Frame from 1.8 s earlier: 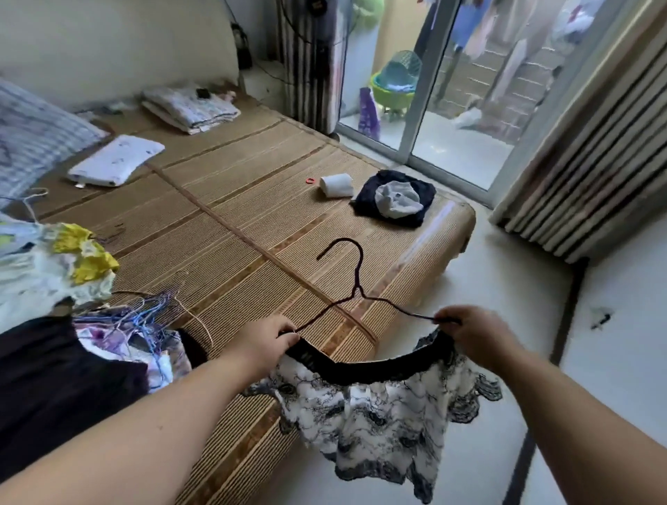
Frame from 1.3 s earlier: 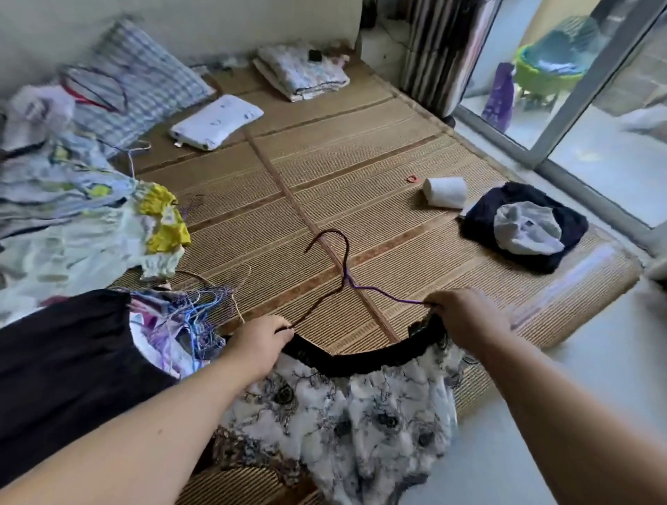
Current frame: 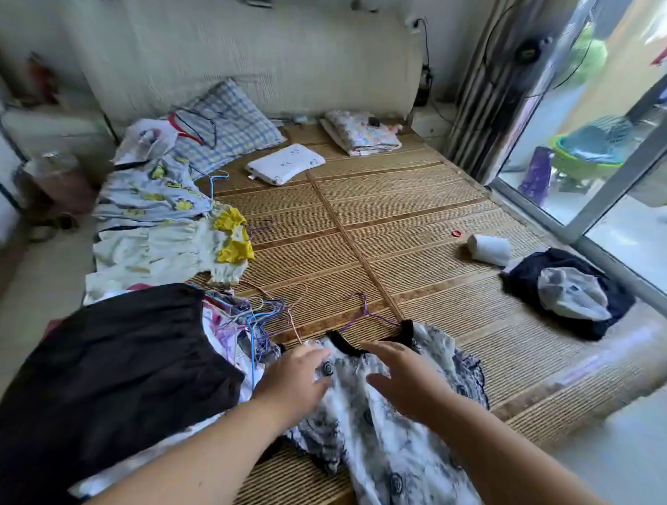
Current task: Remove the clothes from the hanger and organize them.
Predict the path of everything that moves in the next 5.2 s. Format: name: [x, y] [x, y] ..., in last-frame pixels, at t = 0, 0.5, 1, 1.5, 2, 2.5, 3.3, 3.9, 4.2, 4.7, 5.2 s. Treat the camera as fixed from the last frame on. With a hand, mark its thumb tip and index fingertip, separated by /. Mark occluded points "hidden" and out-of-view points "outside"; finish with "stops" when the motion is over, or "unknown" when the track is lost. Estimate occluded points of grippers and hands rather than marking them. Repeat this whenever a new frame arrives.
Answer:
dark brown skirt on hanger: [115, 375] [115, 375] [115, 375] [115, 375] [115, 375] [115, 375] [169, 375] [122, 349] [58, 315] outside outside
left hand: [332, 371]/[332, 339] outside outside outside outside [79, 277]/[113, 270] [173, 305]/[209, 286] [149, 265]/[159, 268] [85, 220]/[71, 217] outside outside
right hand: [367, 370]/[356, 334] outside outside outside outside/[46, 330] [131, 334]/[172, 322] [212, 368]/[248, 357] [155, 319]/[144, 314] [71, 279]/[65, 283] outside outside

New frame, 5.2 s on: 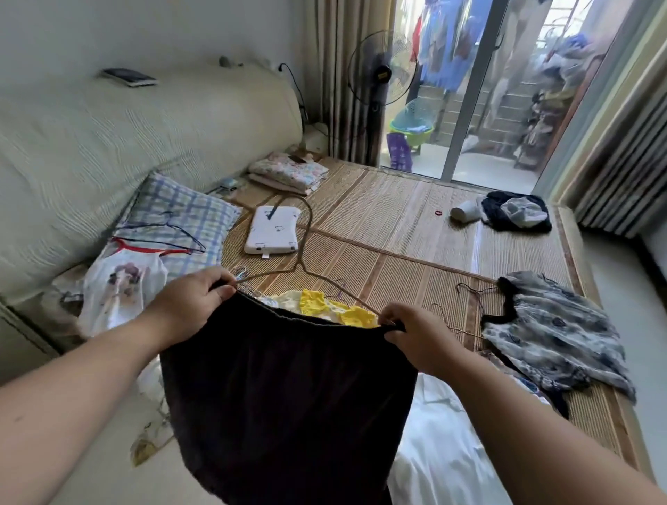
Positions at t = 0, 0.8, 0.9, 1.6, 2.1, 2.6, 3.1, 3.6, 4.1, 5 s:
dark brown skirt on hanger: [287, 406] [319, 327] [322, 329] [355, 369] stops
white collared blouse on hanger: [443, 448] [443, 448] [443, 448] [443, 448] [472, 388] [529, 393] outside outside hidden outside
left hand: [234, 287]/[239, 288] [305, 280]/[304, 284] [308, 282]/[307, 286] [393, 341]/[398, 330] [436, 378]/[429, 372] [467, 368]/[465, 374] [666, 365]/outside outside outside outside
right hand: [385, 334]/[378, 323] [369, 306]/[364, 302] [372, 307]/[366, 302] [442, 378]/[435, 354] [487, 408]/[502, 372] [562, 413]/[548, 392] outside outside unknown

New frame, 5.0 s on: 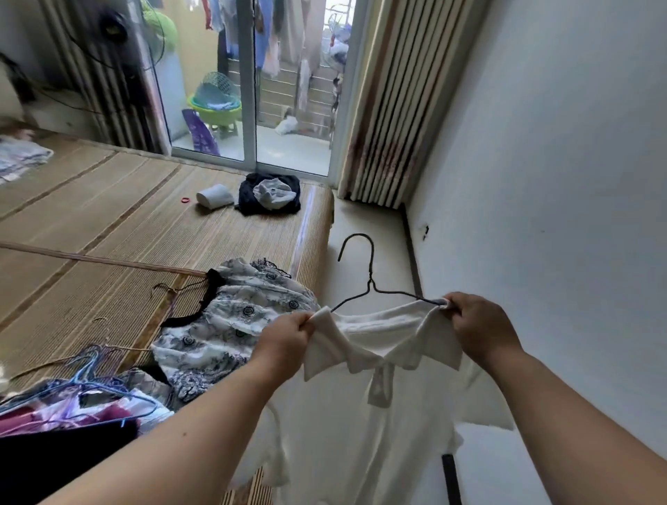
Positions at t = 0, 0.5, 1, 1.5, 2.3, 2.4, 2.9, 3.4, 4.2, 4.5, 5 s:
white collared blouse on hanger: [370, 416] [287, 294] [242, 287] [230, 302] [235, 308] stops
black trousers on blue hanger: [57, 458] [57, 458] [57, 458] [57, 458] [57, 458] [57, 458] outside outside outside outside outside
left hand: [311, 323]/[321, 331] [225, 275]/[234, 277] [180, 277]/[183, 277] [178, 295]/[160, 295] outside outside [46, 500]/[23, 490] outside outside outside unknown
right hand: [451, 308]/[437, 308] [310, 222]/[306, 222] [237, 233]/[230, 238] [223, 262]/[215, 259] [104, 427]/[89, 421] [105, 428]/[91, 419] [118, 404]/[123, 403] [83, 380]/[80, 383] [79, 346]/[67, 323] outside outside

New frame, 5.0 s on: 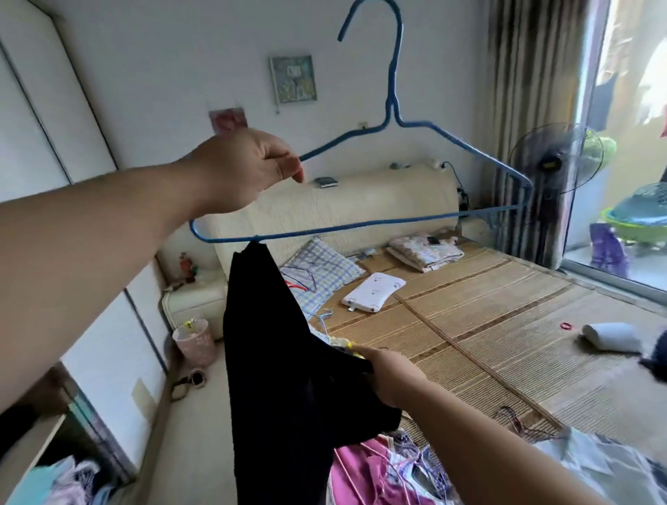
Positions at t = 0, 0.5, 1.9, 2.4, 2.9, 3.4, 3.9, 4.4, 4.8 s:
black trousers on blue hanger: [292, 390] [349, 443] outside outside outside outside [113, 357] [172, 322] [195, 301]
left hand: [302, 158]/[300, 183] [328, 271]/[326, 286] [330, 459]/[363, 452] outside outside outside [56, 271]/[59, 276] [161, 260]/[150, 266] [202, 246]/[207, 247]
right hand: [373, 372]/[347, 349] [459, 387]/[451, 386] outside/[662, 325] [416, 357]/[404, 350] [108, 349]/[97, 342] [127, 374]/[125, 363] [178, 271]/[180, 264] [219, 278]/[222, 282] [240, 280]/[237, 282]

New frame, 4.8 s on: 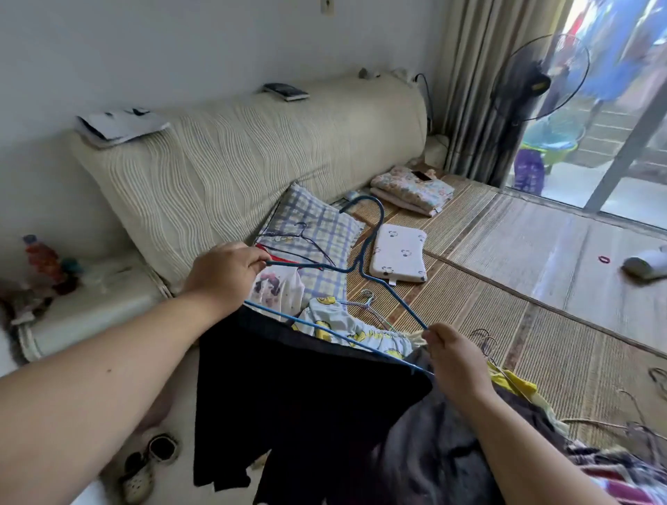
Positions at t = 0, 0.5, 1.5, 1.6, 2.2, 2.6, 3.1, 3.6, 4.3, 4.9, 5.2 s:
black trousers on blue hanger: [297, 406] [346, 367] [346, 375] stops
left hand: [262, 259]/[266, 257] [324, 279]/[331, 280] [372, 319]/[375, 299] [387, 327]/[390, 304] outside outside outside outside outside outside outside
right hand: [426, 331]/[421, 339] [423, 324]/[421, 332] [408, 329]/[413, 309] [420, 339]/[424, 316] outside outside outside outside outside outside outside

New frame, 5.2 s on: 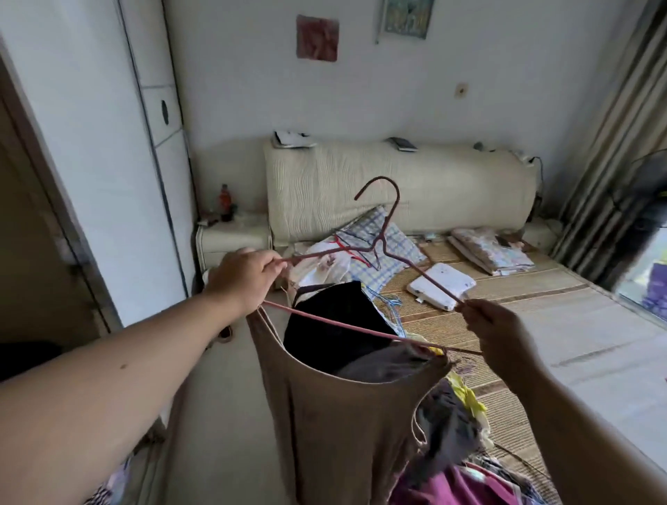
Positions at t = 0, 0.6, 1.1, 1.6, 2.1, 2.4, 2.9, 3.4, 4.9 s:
beige camisole on pink hanger: [344, 437] [248, 310] [291, 251] [317, 235] [330, 248] [332, 257] [330, 243] [330, 243] hidden
left hand: [281, 260]/[281, 265] [243, 208]/[247, 213] [279, 184]/[280, 187] [321, 193]/[323, 196] [337, 216]/[340, 220] [339, 227]/[343, 230] [352, 228]/[364, 228] [344, 255]/[363, 257] [525, 498]/[550, 500]
right hand: [459, 311]/[451, 312] [343, 255]/[342, 257] [345, 218]/[345, 222] [365, 216]/[364, 218] [372, 236]/[368, 238] [374, 244]/[376, 248] [352, 236]/[362, 236] [344, 274]/[360, 277] outside

